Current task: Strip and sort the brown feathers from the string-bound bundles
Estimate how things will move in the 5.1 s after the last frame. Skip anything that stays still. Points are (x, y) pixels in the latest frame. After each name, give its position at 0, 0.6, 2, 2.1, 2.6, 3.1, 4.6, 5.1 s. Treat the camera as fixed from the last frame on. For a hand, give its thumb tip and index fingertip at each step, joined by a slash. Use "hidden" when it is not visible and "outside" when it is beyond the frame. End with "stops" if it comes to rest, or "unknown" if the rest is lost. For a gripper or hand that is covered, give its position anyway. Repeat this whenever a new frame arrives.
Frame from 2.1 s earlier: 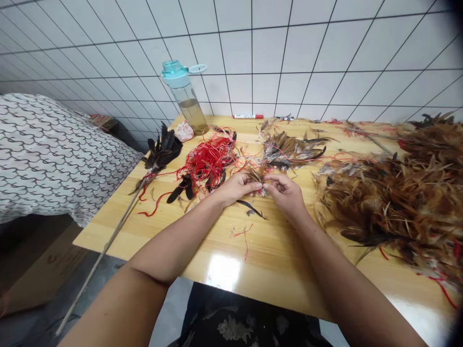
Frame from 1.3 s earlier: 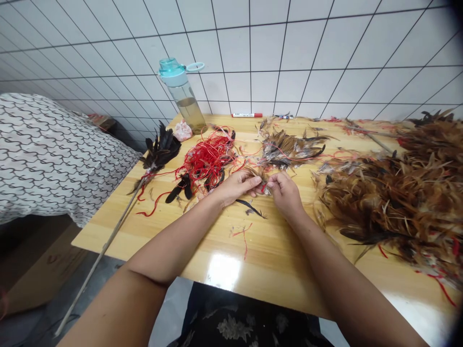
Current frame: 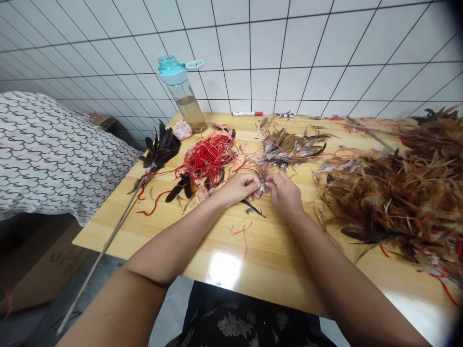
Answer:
bunch of brown feathers: (262, 178) (265, 176) (267, 175) (267, 174) (259, 164) (263, 168) (267, 173) (256, 166)
left hand: (264, 186)/(261, 190) (259, 186)/(259, 191) (256, 186)/(256, 191) (260, 184)/(263, 188) (260, 174)/(251, 177) (264, 181)/(258, 182) (270, 188)/(263, 191) (266, 181)/(258, 178)

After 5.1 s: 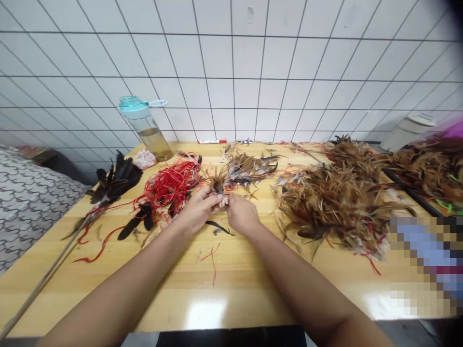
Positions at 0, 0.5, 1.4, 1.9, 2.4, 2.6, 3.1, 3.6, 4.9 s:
bunch of brown feathers: (218, 186) (307, 230) hidden hidden hidden hidden hidden hidden hidden
left hand: (225, 197)/(219, 196) (332, 254)/(326, 253) (304, 224)/(305, 229) (217, 216)/(220, 213) (210, 200)/(215, 201) (220, 181)/(222, 180) (236, 184)/(236, 183) (236, 189)/(237, 187) (233, 192)/(232, 191)

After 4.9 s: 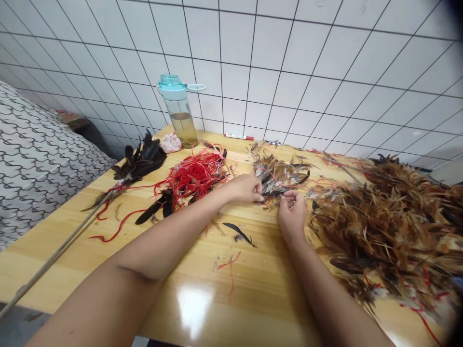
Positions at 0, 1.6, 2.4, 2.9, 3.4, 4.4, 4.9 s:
left hand: (261, 198)/(259, 196) (254, 185)/(254, 183) (277, 187)/(275, 187) (262, 200)/(262, 201) (274, 185)/(270, 184) (277, 194)/(275, 188) (278, 190)/(277, 189)
right hand: (283, 197)/(285, 195) (283, 192)/(281, 200) (270, 196)/(269, 201) (277, 194)/(275, 197) (272, 195)/(272, 201) (271, 197)/(266, 199) (273, 195)/(271, 198)

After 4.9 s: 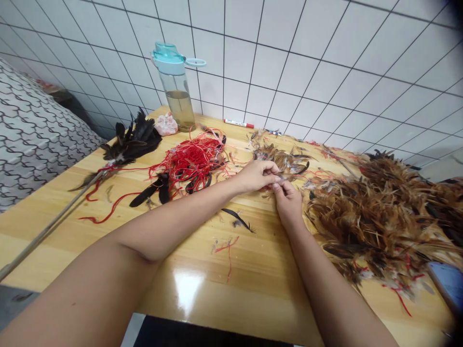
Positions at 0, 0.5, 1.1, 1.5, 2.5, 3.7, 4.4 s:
small tuft of grey-brown feathers: (284, 178) (299, 175) (308, 185) (293, 192) (308, 184) (291, 188) (292, 189)
left hand: (279, 178)/(277, 178) (277, 193)/(275, 189) (282, 190)/(280, 193) (281, 192)/(278, 193) (283, 192)/(285, 192) (284, 180)/(282, 180) (286, 181)/(288, 179)
right hand: (274, 183)/(271, 187) (293, 179)/(287, 183) (303, 192)/(299, 195) (292, 197)/(287, 200) (302, 189)/(298, 193) (289, 194)/(287, 198) (287, 196)/(288, 203)

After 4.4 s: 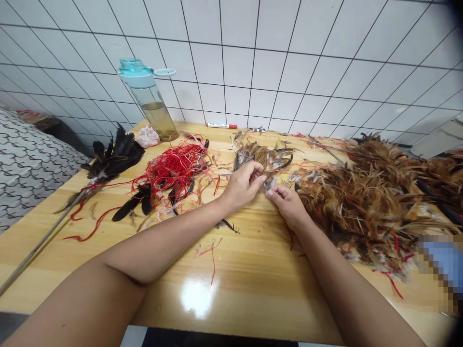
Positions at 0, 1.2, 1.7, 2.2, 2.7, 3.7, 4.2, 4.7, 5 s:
small tuft of grey-brown feathers: (270, 183) (271, 188) (277, 182) (284, 179) (278, 183) (279, 182) (277, 183) (274, 186) (276, 183)
left hand: (262, 177)/(264, 174) (269, 187)/(260, 188) (263, 186)/(264, 183) (255, 190)/(257, 195) (268, 186)/(264, 185) (256, 192)/(244, 193) (257, 186)/(255, 187) (266, 189)/(265, 188) (259, 176)/(259, 174)
right hand: (265, 192)/(269, 198) (266, 193)/(264, 193) (271, 188)/(271, 194) (278, 185)/(276, 190) (273, 189)/(271, 195) (272, 189)/(272, 194) (271, 189)/(270, 195) (266, 192)/(268, 198) (270, 189)/(271, 197)

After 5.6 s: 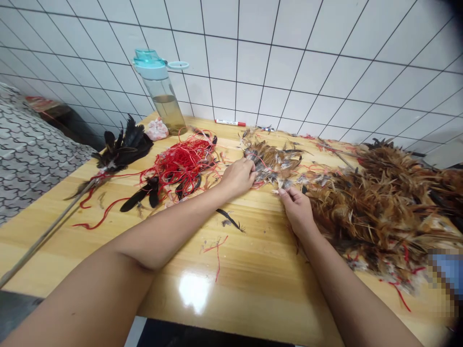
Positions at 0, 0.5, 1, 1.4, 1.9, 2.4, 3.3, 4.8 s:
left hand: (255, 173)/(253, 173) (257, 170)/(255, 170) (270, 179)/(264, 181) (253, 171)/(251, 171) (255, 187)/(251, 185) (271, 186)/(272, 187) (254, 174)/(251, 176) (274, 186)/(275, 187)

